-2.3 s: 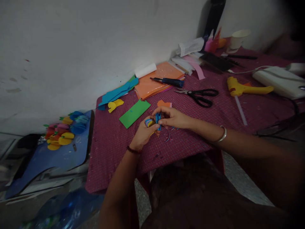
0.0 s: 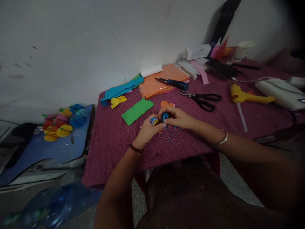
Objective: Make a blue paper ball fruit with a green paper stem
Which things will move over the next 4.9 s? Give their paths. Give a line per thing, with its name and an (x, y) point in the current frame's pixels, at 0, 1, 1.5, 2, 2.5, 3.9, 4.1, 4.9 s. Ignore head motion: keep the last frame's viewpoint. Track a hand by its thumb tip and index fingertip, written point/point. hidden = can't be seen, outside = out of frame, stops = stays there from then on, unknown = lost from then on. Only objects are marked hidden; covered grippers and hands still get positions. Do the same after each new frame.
blue paper half-round cutouts: (165, 117) (160, 120) (160, 114) (160, 123) (160, 119) stops
yellow paper half-round cutouts: (155, 122) (149, 121) (145, 121) hidden hidden (157, 116) stops
pink-topped stack of half-round cutouts: (152, 120) (147, 119) (148, 119) (149, 119) (158, 117) (127, 114) hidden hidden
left hand: (167, 125)/(161, 120) (158, 116)/(154, 119) (137, 107)/(150, 113) (156, 119)/(154, 119) (156, 123)/(162, 121) (131, 116)/(129, 113) (123, 125)/(120, 121) (138, 121)/(134, 102)
right hand: (164, 123)/(160, 117) (162, 119)/(162, 120) (164, 115)/(164, 112) (165, 117)/(163, 118) (168, 118)/(164, 120) (169, 113)/(164, 115) (166, 117)/(163, 119) (167, 119)/(162, 121)

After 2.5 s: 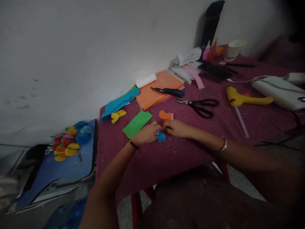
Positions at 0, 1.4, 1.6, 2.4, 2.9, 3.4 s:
pink-topped stack of half-round cutouts: (158, 132) (128, 131) hidden hidden hidden (116, 149)
green paper sheet: (137, 124) (137, 124) (137, 124) (141, 122) (141, 125) (146, 133)
left hand: (157, 136)/(163, 134) (131, 131)/(129, 128) (125, 141)/(122, 136) (139, 135)/(133, 116) (135, 131)/(133, 132) (146, 127)/(150, 128)
right hand: (168, 129)/(164, 132) (167, 127)/(163, 129) (166, 130)/(163, 132) (166, 132)/(162, 133) (164, 122)/(161, 120) (149, 122)/(151, 124)

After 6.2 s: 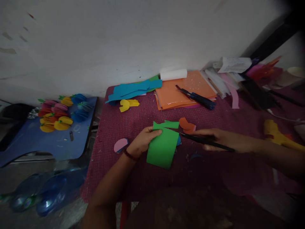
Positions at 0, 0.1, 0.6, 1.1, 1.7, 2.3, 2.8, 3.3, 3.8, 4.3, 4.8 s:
green paper sheet: (163, 147) (164, 146) (163, 144) (168, 149) (168, 140) (165, 139) (143, 120) (136, 118) stops
narrow green paper strip: hidden hidden hidden hidden hidden (167, 111) (167, 111) (170, 121) (169, 109) (169, 99) (170, 105)
black-handled scissors: hidden (200, 140) (201, 138) (199, 140) (197, 132) (191, 128) (206, 121) (204, 122) (203, 124) (195, 123) (194, 125)
left hand: (164, 132)/(165, 131) (165, 133)/(167, 132) (161, 128)/(162, 132) (170, 134)/(169, 138) (170, 123)/(169, 129) (165, 121)/(164, 127) (152, 110)/(149, 106) (164, 129)/(162, 127) (164, 111)/(162, 116) (172, 100)/(168, 105) (171, 110)/(168, 116)

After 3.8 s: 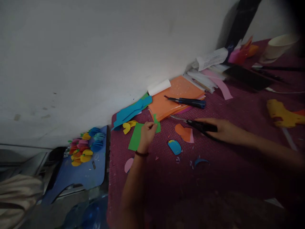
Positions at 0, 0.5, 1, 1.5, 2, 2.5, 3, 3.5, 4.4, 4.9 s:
narrow green paper strip: (157, 124) (149, 118) (154, 121) (155, 121) (155, 121) (155, 122) (155, 122) (160, 123) stops
black-handled scissors: (198, 126) (182, 131) (183, 132) (181, 133) (181, 133) (181, 133) (182, 133) (184, 133) stops
left hand: (157, 125)/(156, 130) (155, 117)/(156, 121) (160, 123)/(160, 129) (159, 124)/(159, 128) (159, 124)/(159, 128) (159, 124)/(160, 128) (159, 124)/(159, 128) (161, 125)/(163, 130) (157, 123)/(158, 128) (160, 124)/(160, 127)
right hand: (202, 130)/(193, 121) (186, 139)/(174, 128) (186, 138)/(175, 132) (184, 139)/(175, 133) (184, 139)/(176, 133) (183, 139)/(176, 133) (182, 140)/(176, 132) stops

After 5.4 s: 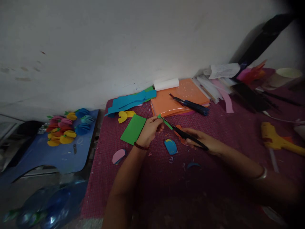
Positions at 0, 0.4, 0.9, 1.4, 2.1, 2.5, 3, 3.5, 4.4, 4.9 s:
narrow green paper strip: (167, 123) (169, 125) (162, 124) (168, 127) (180, 130) (177, 130) (163, 123) (183, 125) (184, 120) (187, 120)
black-handled scissors: (185, 135) (184, 134) (194, 129) (196, 121) (210, 119) stops
left hand: (164, 120)/(163, 125) (167, 122)/(165, 126) (162, 119)/(158, 120) (170, 125)/(166, 125) (183, 133)/(177, 132) (184, 129)/(180, 126) (161, 115)/(163, 118) (179, 127)/(179, 128) (180, 129)/(182, 131) (182, 130)/(183, 134)

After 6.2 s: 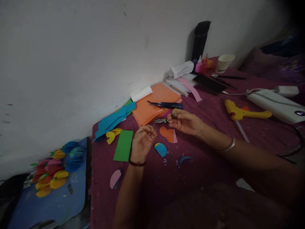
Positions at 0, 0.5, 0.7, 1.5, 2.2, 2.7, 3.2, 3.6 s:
narrow green paper strip: (170, 117) (165, 120) (162, 123) (166, 134) (167, 140) (168, 142) (162, 137) (161, 133)
left hand: (147, 131)/(150, 131) (152, 129)/(151, 128) (143, 126)/(143, 127) (166, 140)/(164, 135) (171, 144)/(170, 142) (171, 145)/(170, 143) (164, 135)/(161, 134) (159, 131)/(157, 132)
right hand: (175, 117)/(175, 116) (167, 122)/(168, 123) (169, 116)/(171, 118) (167, 126)/(167, 127) (167, 130)/(167, 132) (168, 134)/(167, 135) (166, 133)/(166, 130) (164, 131)/(164, 130)

